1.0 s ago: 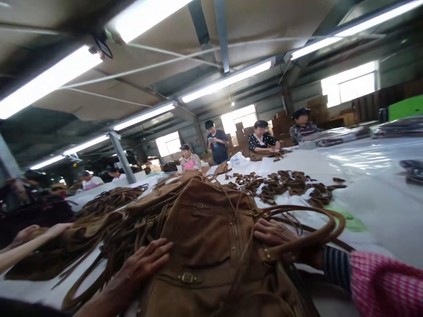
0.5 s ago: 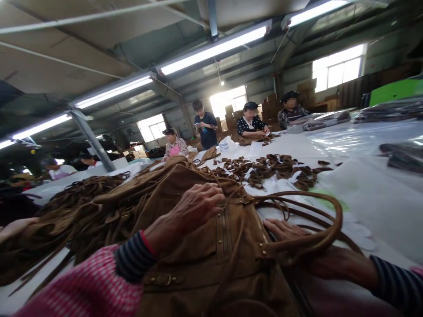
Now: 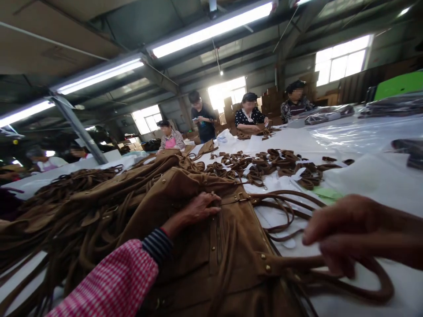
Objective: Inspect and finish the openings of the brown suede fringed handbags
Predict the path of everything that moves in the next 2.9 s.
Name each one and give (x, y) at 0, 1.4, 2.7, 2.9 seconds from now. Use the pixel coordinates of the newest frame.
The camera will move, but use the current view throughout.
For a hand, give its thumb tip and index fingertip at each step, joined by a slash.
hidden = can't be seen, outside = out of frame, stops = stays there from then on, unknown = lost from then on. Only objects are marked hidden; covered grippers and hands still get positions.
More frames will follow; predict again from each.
brown suede fringed handbag: (215, 248) (206, 235) (222, 202) (225, 199)
right hand: (320, 243)/(310, 239) (249, 199)/(254, 204) (241, 173)/(236, 170) (230, 166)/(224, 165)

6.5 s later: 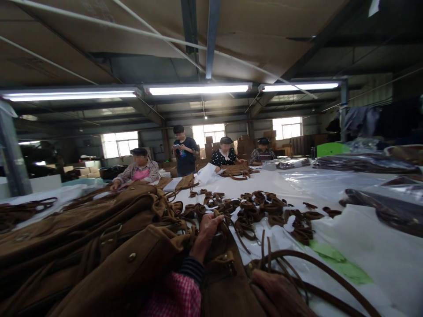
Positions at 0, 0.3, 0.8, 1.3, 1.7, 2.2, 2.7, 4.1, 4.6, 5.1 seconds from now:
brown suede fringed handbag: (215, 275) (218, 281) outside outside outside (211, 309) outside outside outside hidden
brown suede fringed handbag: hidden (244, 174) (244, 174) (244, 174) (244, 174) (244, 174) (244, 174) (225, 164) (211, 244) outside
right hand: (253, 287)/(258, 298) (253, 286)/(260, 301) (257, 276)/(258, 284) (257, 277)/(255, 282) (264, 290)/(270, 300) (320, 256)/(304, 252) (314, 262)/(311, 269) (248, 141)/(246, 138) unknown

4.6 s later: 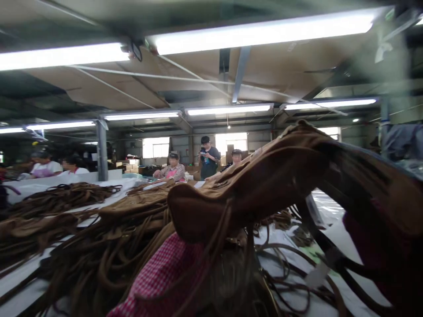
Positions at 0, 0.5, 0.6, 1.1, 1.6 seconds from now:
brown suede fringed handbag: (239, 206) (213, 279) (208, 279) (224, 297) (234, 277)

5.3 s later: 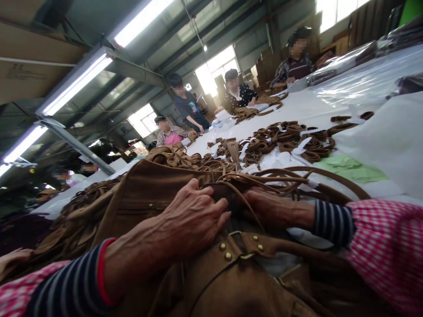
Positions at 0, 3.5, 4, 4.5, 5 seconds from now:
brown suede fringed handbag: (198, 233) (177, 232) (191, 240) (183, 248) (183, 246)
left hand: (230, 219)/(217, 223) (229, 234)/(222, 237) (226, 222)/(218, 233) (240, 268)/(232, 292) outside/(255, 292)
right hand: (241, 212)/(241, 219) (287, 188)/(295, 193) (234, 216)/(238, 215) unknown

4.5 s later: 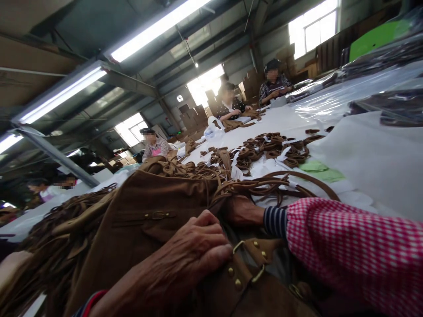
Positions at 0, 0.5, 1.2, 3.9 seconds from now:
brown suede fringed handbag: (188, 242) (184, 247) (178, 242) (195, 243)
left hand: (236, 252)/(231, 276) outside/(250, 278) (240, 292)/(250, 268) (207, 233)/(215, 233)

